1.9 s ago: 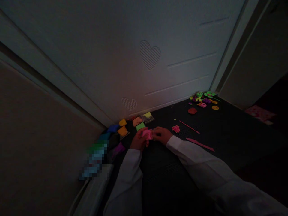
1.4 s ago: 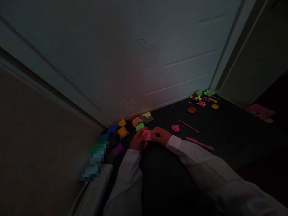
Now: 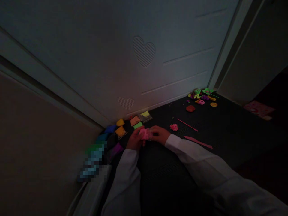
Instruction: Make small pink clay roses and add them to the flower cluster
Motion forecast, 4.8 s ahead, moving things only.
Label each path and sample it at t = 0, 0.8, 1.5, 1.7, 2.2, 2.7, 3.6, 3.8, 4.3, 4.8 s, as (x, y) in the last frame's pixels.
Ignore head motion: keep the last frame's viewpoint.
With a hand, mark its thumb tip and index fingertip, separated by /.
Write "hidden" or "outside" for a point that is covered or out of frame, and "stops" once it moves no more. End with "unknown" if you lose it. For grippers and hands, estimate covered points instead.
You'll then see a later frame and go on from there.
pink clay in clear packet: (144, 134) (144, 134) (137, 129) (137, 129) (137, 129) (139, 129) (142, 131) (142, 131) (144, 131) (145, 131)
small pink clay piece: hidden hidden (154, 128) (155, 128) (152, 131) (152, 140) stops
left hand: (144, 133)/(143, 127) (143, 133)/(143, 127) (134, 130)/(133, 125) (134, 130)/(133, 125) (134, 130)/(133, 125) (140, 132)/(136, 124) (145, 133)/(140, 126) (145, 133)/(142, 126) stops
right hand: (149, 138)/(147, 133) (151, 135)/(151, 135) (153, 127)/(155, 127) (154, 128)/(157, 128) (154, 129)/(154, 126) (153, 142)/(150, 138) (148, 136)/(146, 132) (149, 137)/(145, 131) (151, 133)/(151, 131) (151, 132)/(151, 132)

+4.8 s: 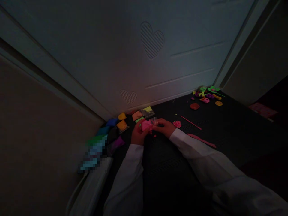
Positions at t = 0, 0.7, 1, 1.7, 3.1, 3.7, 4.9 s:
pink clay in clear packet: (148, 125) (149, 127) (150, 127) (150, 129) (137, 122) (140, 124) (147, 126)
left hand: (151, 128)/(145, 119) (150, 129)/(147, 120) (150, 129)/(148, 120) (151, 131)/(148, 121) (137, 124)/(134, 119) (140, 125)/(138, 118) (149, 129)/(144, 119)
right hand: (154, 127)/(154, 127) (154, 130)/(153, 127) (154, 131)/(154, 129) (154, 132)/(153, 130) (155, 135)/(156, 134) (156, 128)/(160, 130) (156, 124)/(157, 123)

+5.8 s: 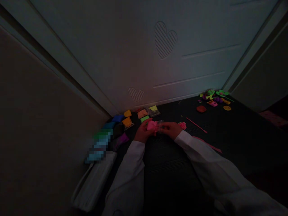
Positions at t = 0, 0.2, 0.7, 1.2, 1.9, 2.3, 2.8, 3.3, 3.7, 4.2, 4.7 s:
pink clay in clear packet: (153, 126) (153, 126) (154, 127) (153, 127) (146, 121) (145, 122) (146, 122) (146, 122) (145, 122) (147, 122) (154, 125)
small pink clay piece: hidden hidden hidden hidden (161, 121) (165, 124) (164, 121) (167, 120) (163, 122) hidden hidden
left hand: (156, 130)/(152, 119) (156, 130)/(153, 120) (157, 130)/(153, 120) (156, 130)/(153, 120) (147, 124)/(143, 117) (147, 124)/(143, 117) (147, 124)/(142, 117) (147, 124)/(143, 117) (147, 124)/(143, 117) (149, 125)/(145, 117) (155, 128)/(152, 120)
right hand: (159, 130)/(157, 126) (158, 130)/(157, 128) (158, 130)/(158, 129) (159, 130)/(159, 131) (166, 124)/(163, 122) (165, 126)/(161, 121) (164, 124)/(162, 121) (164, 122)/(166, 120) (162, 122)/(166, 124) (166, 121)/(163, 123) (161, 123)/(161, 123)

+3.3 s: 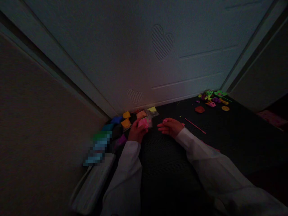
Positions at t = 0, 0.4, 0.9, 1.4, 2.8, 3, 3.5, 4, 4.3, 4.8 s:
pink clay in clear packet: (144, 123) (144, 123) (145, 124) (151, 126) (153, 129) (152, 127) (150, 126) (147, 127) stops
left hand: (145, 125)/(141, 118) (146, 125)/(141, 118) (147, 126)/(143, 118) (153, 129)/(150, 121) (152, 129)/(152, 126) (150, 128)/(150, 125) (149, 127)/(149, 124) (149, 127)/(148, 124) (148, 127)/(148, 123) (146, 125)/(147, 122)
right hand: (163, 123)/(164, 121) (160, 123)/(164, 125) (164, 122)/(161, 124) (159, 124)/(160, 124) (161, 124)/(161, 125) (160, 125)/(159, 126) (158, 126)/(158, 125) (158, 126)/(158, 127) stops

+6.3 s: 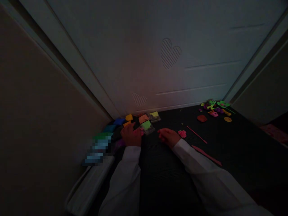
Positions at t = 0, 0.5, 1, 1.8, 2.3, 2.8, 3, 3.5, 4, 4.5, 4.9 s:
left hand: (139, 129)/(136, 123) (159, 137)/(159, 132) (156, 133)/(156, 131) (153, 131)/(153, 134) (156, 133)/(155, 128) (156, 133)/(156, 129) (156, 134)/(156, 126) (153, 130)/(156, 128) stops

